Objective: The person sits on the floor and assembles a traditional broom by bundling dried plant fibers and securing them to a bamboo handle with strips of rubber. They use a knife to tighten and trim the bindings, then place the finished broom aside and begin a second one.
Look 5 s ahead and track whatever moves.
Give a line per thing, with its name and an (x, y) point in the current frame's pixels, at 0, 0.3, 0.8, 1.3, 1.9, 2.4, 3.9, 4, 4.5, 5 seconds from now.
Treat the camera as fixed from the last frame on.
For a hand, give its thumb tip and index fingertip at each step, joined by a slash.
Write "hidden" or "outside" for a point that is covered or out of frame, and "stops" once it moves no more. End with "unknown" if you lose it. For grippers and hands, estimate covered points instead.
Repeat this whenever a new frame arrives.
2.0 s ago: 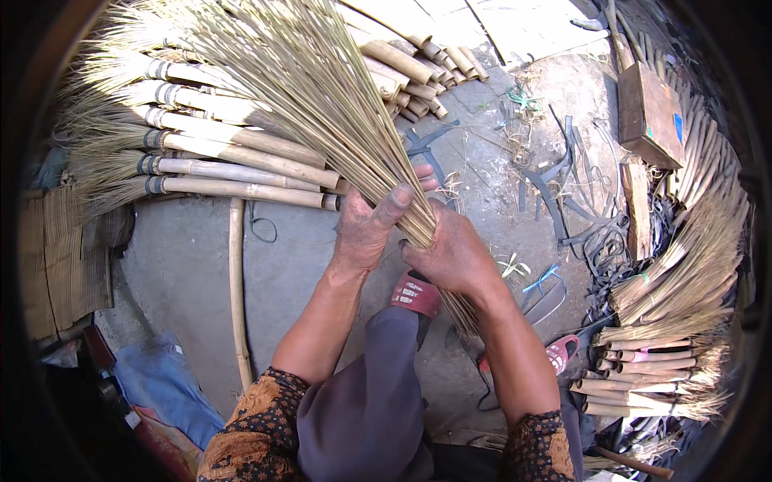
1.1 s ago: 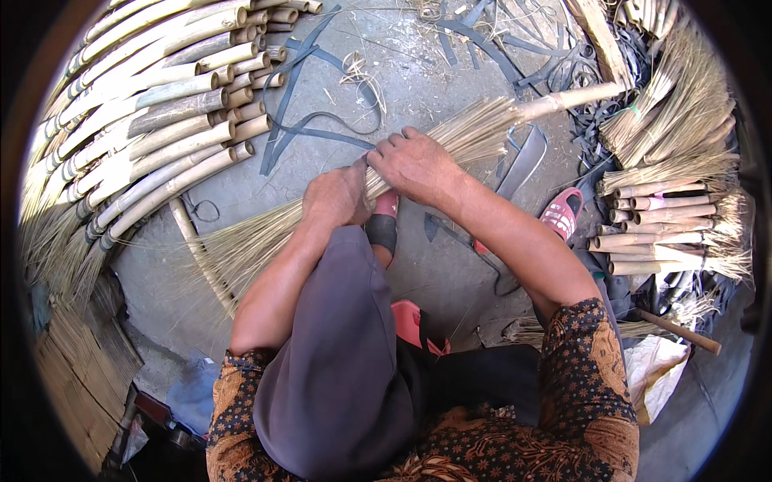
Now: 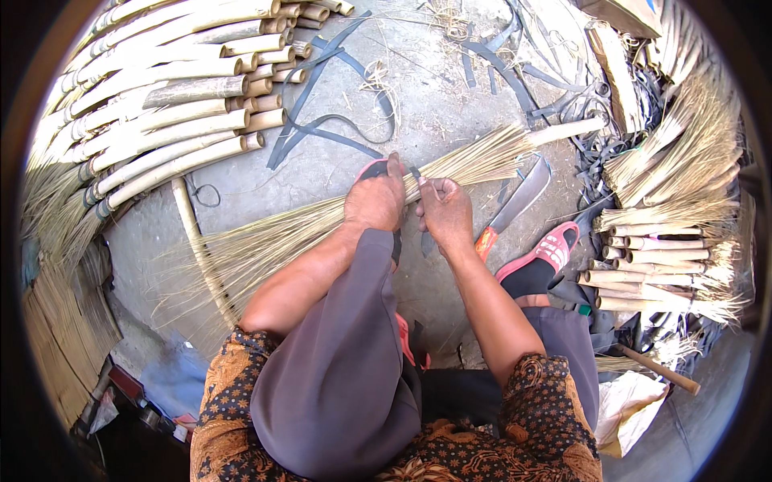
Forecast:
straw broom with bamboo handle: (392, 190) (390, 192) (412, 220) (392, 190) (395, 180) (402, 201) (407, 188) stops
dark rubber strip: (416, 177) (411, 182) (420, 219) (405, 156) (416, 209) (416, 195) (419, 182) (417, 181) (405, 185) hidden
left hand: (391, 197)/(385, 166) (394, 206)/(394, 174) (407, 247)/(415, 235) (397, 210)/(390, 185) (426, 188)/(402, 178) (434, 210)/(421, 201) (427, 194)/(403, 181) (428, 193)/(402, 181) (429, 192)/(398, 174) (425, 201)/(410, 171)
right hand: (419, 179)/(418, 194) (416, 184)/(415, 199) (420, 204)/(419, 192) (398, 155)/(409, 171) (435, 257)/(425, 264) (437, 207)/(437, 200) (434, 198)/(442, 186) (429, 204)/(436, 193) (395, 225)/(400, 229) (477, 226)/(508, 227)

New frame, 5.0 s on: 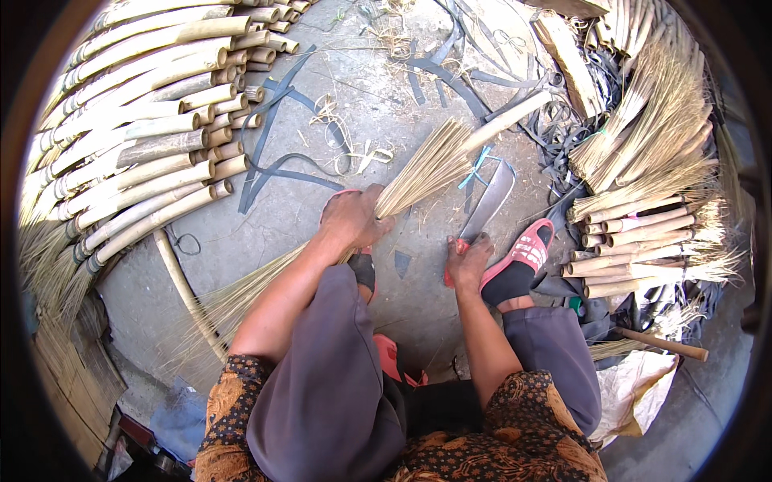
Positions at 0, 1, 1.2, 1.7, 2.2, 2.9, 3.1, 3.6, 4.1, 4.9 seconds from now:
large knife with orange handle: (479, 219) (505, 182) (471, 203) (442, 229) (480, 217) (469, 218) (441, 229) (481, 214) (508, 200) (512, 202)
left hand: (390, 224)/(373, 197) (384, 223)/(376, 208) (386, 222)/(376, 207) (387, 228)/(376, 210) (401, 233)/(395, 217) (398, 230)/(382, 201) (389, 230)/(369, 206) (400, 237)/(400, 218) (391, 239)/(385, 216) (392, 237)/(382, 209)
right hand: (450, 239)/(481, 235) (496, 203)/(498, 212) (478, 219)/(485, 222) (458, 242)/(465, 244) (472, 240)/(478, 243) (464, 243)/(471, 244) (455, 241)/(463, 244) (476, 236)/(482, 240) (488, 213)/(491, 222) (492, 213)/(497, 220)

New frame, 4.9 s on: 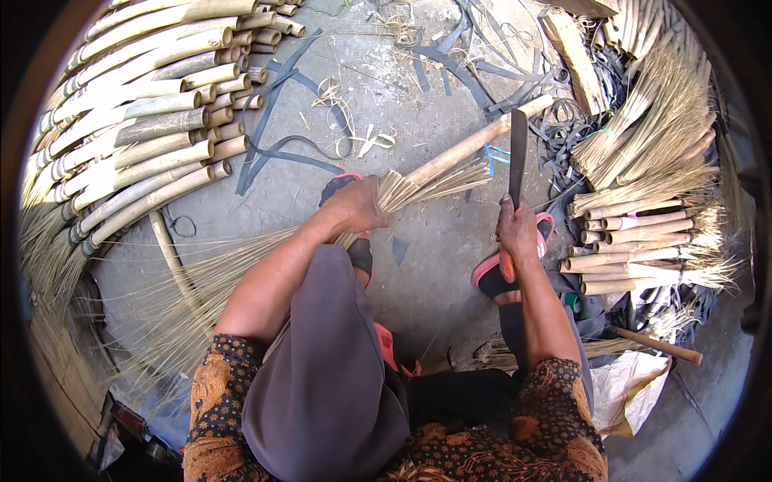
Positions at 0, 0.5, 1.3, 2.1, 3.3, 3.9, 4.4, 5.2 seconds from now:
large knife with orange handle: (514, 193) (442, 216) (443, 208) (459, 210) (451, 214) (443, 215) (423, 228) (439, 208)
left hand: (391, 223)/(381, 195) (391, 219)/(376, 192) (387, 217)/(368, 198) (397, 223)/(379, 194) (382, 211)/(360, 185) (380, 210)/(360, 186) (389, 212)/(365, 185) (389, 215)/(365, 189)
right hand: (492, 204)/(497, 211) (456, 233)/(465, 234) (452, 227)/(458, 229) (442, 228)/(448, 232) (442, 233)/(447, 236) (442, 236)/(448, 239) (436, 244)/(444, 244) (435, 233)/(441, 234)

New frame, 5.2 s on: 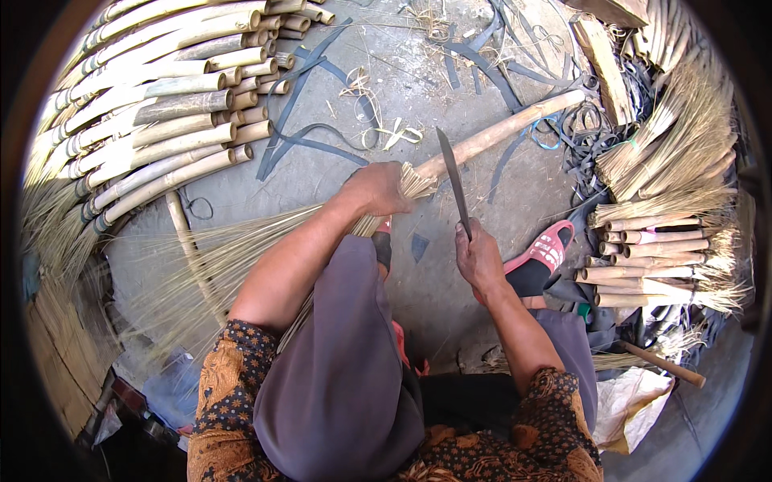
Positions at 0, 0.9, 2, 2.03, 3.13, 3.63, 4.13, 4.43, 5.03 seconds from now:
straw broom with bamboo handle: (386, 190) (380, 193) (389, 202) (390, 201) (375, 207) (375, 207) (380, 199) (379, 198) (386, 192)
large knife with orange handle: (462, 207) (451, 208) (488, 231) stops
left hand: (412, 210)/(389, 183) (409, 205)/(385, 181) (423, 213)/(403, 198) (422, 213)/(401, 198) (391, 238)/(372, 193) (399, 220)/(375, 180) (405, 201)/(399, 191) (403, 200)/(401, 193) (400, 196)/(395, 175)
right hand: (456, 232)/(462, 233) (444, 228)/(449, 231) (432, 193)/(426, 199) (432, 194)/(428, 200) (423, 204)/(411, 182) (419, 191)/(413, 181) (430, 205)/(419, 173) (425, 189)/(419, 174) (420, 183)/(417, 176)

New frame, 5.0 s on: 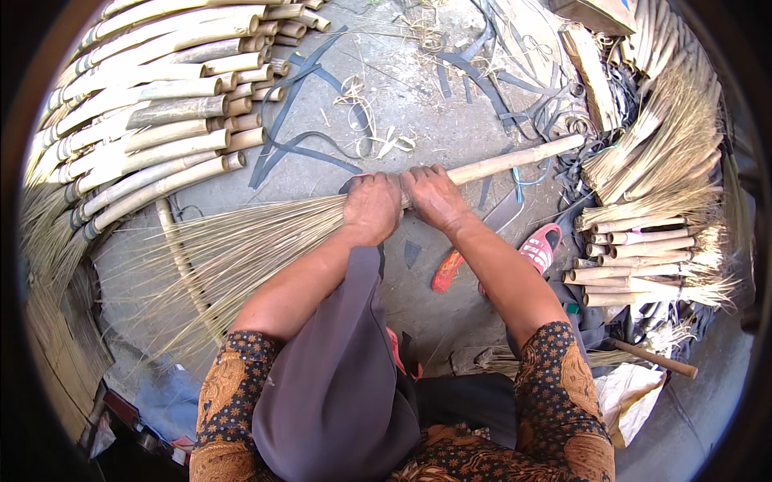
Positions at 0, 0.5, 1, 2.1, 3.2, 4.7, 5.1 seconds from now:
straw broom with bamboo handle: (379, 200) (366, 192) (364, 193) (369, 198) (369, 200) (403, 200) (402, 205)
dark rubber strip: hidden hidden (561, 171) (396, 179) (402, 208) (431, 199) (434, 166)
left hand: (392, 203)/(387, 183) (381, 198)/(367, 185) (382, 202)/(363, 182) (390, 206)/(377, 168) (390, 213)/(386, 188) (417, 201)/(415, 187) (412, 202)/(410, 194)
right hand: (412, 191)/(409, 184) (484, 180)/(499, 159) (560, 179)/(562, 171) (402, 180)/(416, 169) (423, 244)/(427, 252) (436, 203)/(430, 213) (449, 152)/(443, 165)

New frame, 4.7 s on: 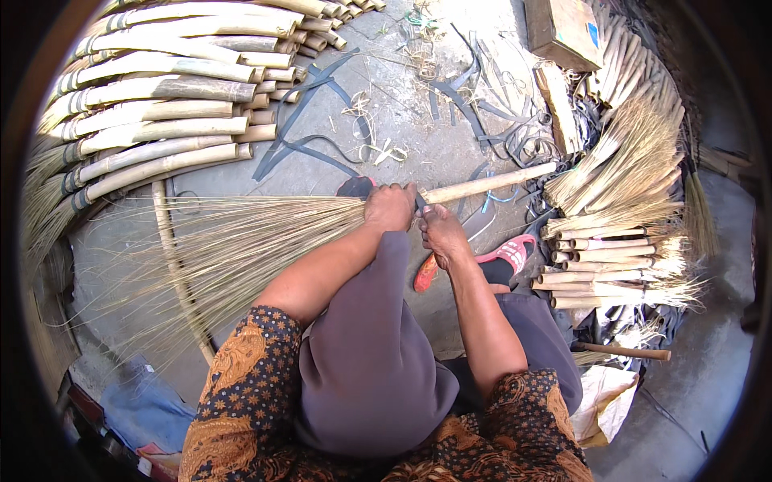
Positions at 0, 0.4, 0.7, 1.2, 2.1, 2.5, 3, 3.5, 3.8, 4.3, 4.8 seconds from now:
straw broom with bamboo handle: (392, 205) (390, 209) (382, 208) (367, 202) (371, 207) (372, 204) (383, 219) (378, 207) (381, 207) (379, 208) (368, 192)
dark rubber strip: (419, 202) (422, 175) (500, 140) hidden hidden hidden hidden hidden hidden hidden hidden
dark rubber strip: hidden hidden hidden (530, 195) (392, 188) (403, 199) (401, 221) (402, 199) (394, 185) (404, 208) (393, 185)
left hand: (405, 206)/(402, 195) (400, 206)/(398, 200) (389, 208)/(388, 200) (384, 214)/(370, 193) (392, 211)/(381, 174) (385, 207)/(378, 188) (403, 240)/(395, 221) (402, 220)/(387, 199) (399, 219)/(388, 202) (398, 216)/(391, 188) (380, 198)/(372, 181)
right hand: (423, 206)/(417, 215) (436, 164)/(430, 175) (505, 138)/(499, 139) (527, 207)/(526, 197) (401, 187)/(406, 185) (413, 205)/(412, 207) (411, 221)/(414, 226) (428, 200)/(433, 205) (399, 172)/(401, 193) (410, 212)/(405, 223) (397, 185)/(391, 194)

